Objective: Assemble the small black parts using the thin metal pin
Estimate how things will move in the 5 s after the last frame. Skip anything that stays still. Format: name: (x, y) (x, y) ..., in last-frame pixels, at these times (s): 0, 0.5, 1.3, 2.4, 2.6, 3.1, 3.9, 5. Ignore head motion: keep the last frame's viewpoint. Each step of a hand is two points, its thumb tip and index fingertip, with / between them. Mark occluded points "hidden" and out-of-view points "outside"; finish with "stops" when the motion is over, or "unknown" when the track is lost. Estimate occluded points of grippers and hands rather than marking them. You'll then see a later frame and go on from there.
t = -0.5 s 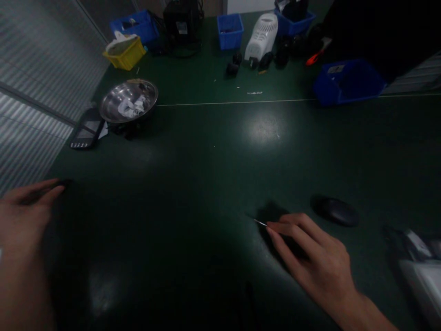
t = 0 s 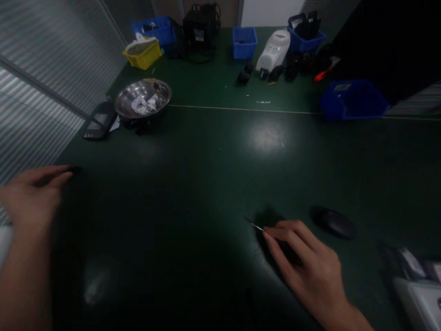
thin metal pin tool: (258, 227) (256, 228) (242, 230) (234, 229) (235, 230) (232, 231) (241, 225) (255, 224)
small black part: hidden hidden (228, 224) (224, 227) (226, 226) (228, 230) (233, 230) (203, 192)
right hand: (272, 238)/(265, 234) (270, 239)/(264, 236) (252, 240)/(251, 236) (245, 237)/(241, 236) (245, 239)/(241, 238) (240, 236)/(236, 236) (249, 233)/(246, 230) (264, 234)/(260, 231)

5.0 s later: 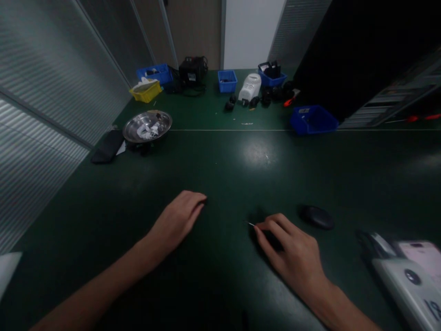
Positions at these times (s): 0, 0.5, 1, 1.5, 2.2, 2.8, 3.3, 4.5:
thin metal pin tool: (252, 224) (250, 228) (250, 233) (250, 240) (245, 249) (245, 249) (239, 261) (236, 268)
small black part: (205, 200) (124, 174) (116, 175) (101, 183) (91, 187) (234, 270) (231, 266) (228, 272)
left hand: (200, 209)/(206, 200) (120, 180)/(122, 173) (112, 180)/(116, 175) (98, 186)/(106, 180) (90, 191)/(94, 185) (228, 274)/(226, 263) (230, 278)/(232, 256) (227, 281)/(229, 265)
right hand: (261, 231)/(257, 231) (259, 235)/(256, 235) (260, 238)/(257, 239) (255, 245)/(256, 244) (250, 255)/(251, 251) (250, 254)/(253, 250) (246, 267)/(250, 262) (242, 274)/(244, 265)

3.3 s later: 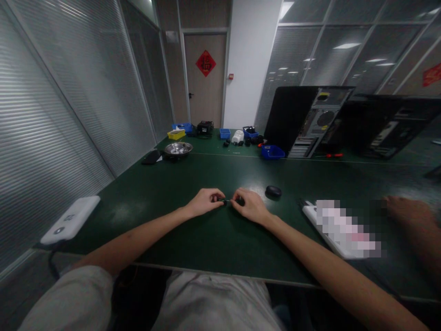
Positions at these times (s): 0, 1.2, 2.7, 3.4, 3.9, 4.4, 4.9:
small black part: (225, 201) (223, 203) (224, 202) (220, 199) (223, 200) (206, 185) (142, 172)
left hand: (224, 204)/(225, 199) (223, 205)/(224, 202) (224, 204)/(227, 201) (218, 198)/(221, 195) (221, 202)/(223, 199) (203, 188)/(209, 182) (139, 173)/(139, 172)

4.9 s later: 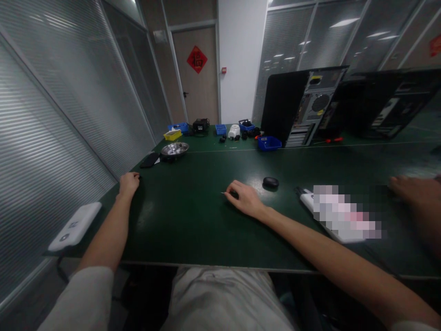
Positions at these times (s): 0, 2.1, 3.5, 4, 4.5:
left hand: (137, 177)/(138, 176) (134, 179)/(130, 180) unknown

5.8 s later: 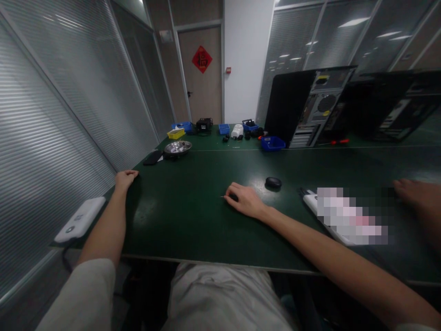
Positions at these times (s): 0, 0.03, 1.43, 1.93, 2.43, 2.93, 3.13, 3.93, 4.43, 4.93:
small black part: (138, 174) (138, 173) (144, 173) (224, 190) (221, 192) (221, 194) stops
left hand: (138, 174)/(138, 174) (138, 174)/(138, 174) (144, 173)/(144, 171) (224, 191)/(227, 191) (219, 194)/(222, 192) (220, 196)/(223, 194) (220, 196)/(223, 194) (222, 198)/(225, 196) (223, 199)/(226, 198) (223, 199)/(228, 192)

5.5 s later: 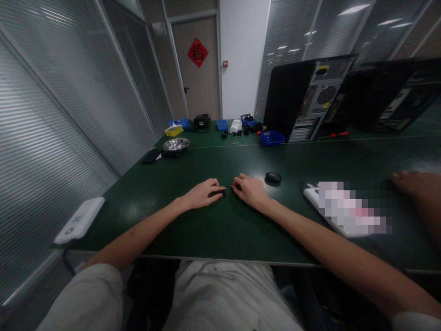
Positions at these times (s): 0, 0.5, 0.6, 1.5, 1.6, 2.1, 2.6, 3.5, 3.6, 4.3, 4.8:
small black part: (224, 192) (220, 190) (221, 190) (228, 193) (228, 193) (218, 185) (146, 172) (142, 170) stops
left hand: (221, 197)/(228, 190) (214, 192)/(221, 189) (216, 192)/(224, 189) (221, 193)/(228, 191) (221, 195)/(229, 194) (213, 187)/(219, 183) (143, 173)/(142, 171) unknown

